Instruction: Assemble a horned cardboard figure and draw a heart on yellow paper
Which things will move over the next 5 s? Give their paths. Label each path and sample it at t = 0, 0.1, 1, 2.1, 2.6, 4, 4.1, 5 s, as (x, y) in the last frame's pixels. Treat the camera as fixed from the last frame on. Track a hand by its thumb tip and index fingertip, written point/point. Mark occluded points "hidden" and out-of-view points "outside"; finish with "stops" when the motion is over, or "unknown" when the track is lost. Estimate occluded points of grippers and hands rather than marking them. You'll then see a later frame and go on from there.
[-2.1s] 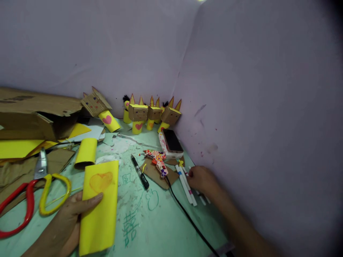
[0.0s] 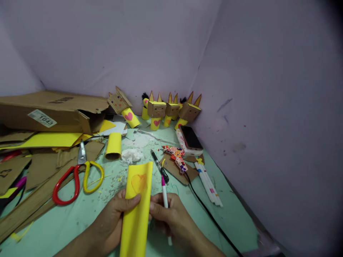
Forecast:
yellow paper with heart: (137, 209) (138, 210) (134, 193) stops
white marker with pink tip: (166, 208) (167, 208) (174, 169) (161, 178) (161, 178) (163, 177) (162, 177) (165, 177)
left hand: (145, 197)/(147, 197) (146, 199)/(148, 197) (139, 187)/(141, 180) (138, 187)/(140, 182) (137, 188)/(139, 184) stops
right hand: (144, 205)/(146, 215) (144, 205)/(148, 216) (169, 165)/(162, 162) (149, 179)/(149, 181) (150, 177)/(151, 182) (153, 174)/(152, 179) stops

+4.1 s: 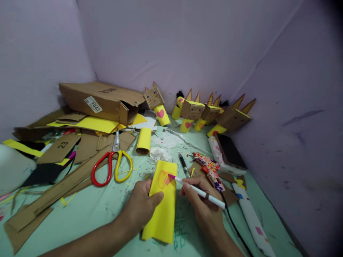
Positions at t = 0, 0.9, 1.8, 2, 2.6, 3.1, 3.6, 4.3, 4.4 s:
white marker with pink tip: (197, 191) (200, 192) (191, 193) (195, 192) (190, 192) (197, 193) (188, 194) (190, 194) (192, 196)
right hand: (185, 183)/(182, 188) (187, 185)/(185, 189) (178, 188)/(176, 185) (182, 185)/(179, 185) (178, 186)/(175, 186) (184, 184)/(181, 184) (176, 187)/(173, 187) (178, 188)/(175, 189) (179, 189)/(176, 193)

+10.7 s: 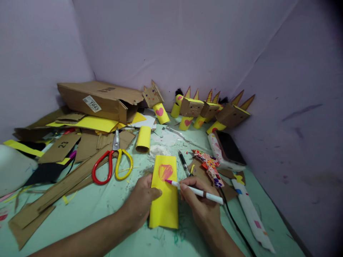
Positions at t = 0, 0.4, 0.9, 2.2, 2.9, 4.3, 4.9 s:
white marker with pink tip: (194, 191) (201, 184) (201, 186) (200, 184) (199, 183) (193, 188) (194, 186)
right hand: (182, 183)/(180, 190) (190, 178)/(187, 181) (189, 178)/(186, 183) (188, 176)/(186, 179) (186, 178)/(184, 181) (181, 182)/(179, 186) (182, 179)/(180, 181)

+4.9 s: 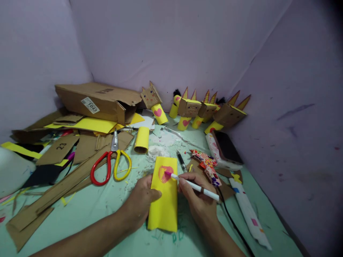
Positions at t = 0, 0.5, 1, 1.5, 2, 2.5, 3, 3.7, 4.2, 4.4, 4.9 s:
right hand: (180, 179)/(177, 180) (180, 179)/(178, 181) (179, 182)/(177, 185) (180, 183)/(178, 189) (179, 184)/(177, 189) (179, 181)/(176, 182) (179, 181)/(177, 185) (179, 179)/(177, 180) (179, 179)/(176, 181) (181, 178)/(177, 179) (177, 179)/(174, 180)

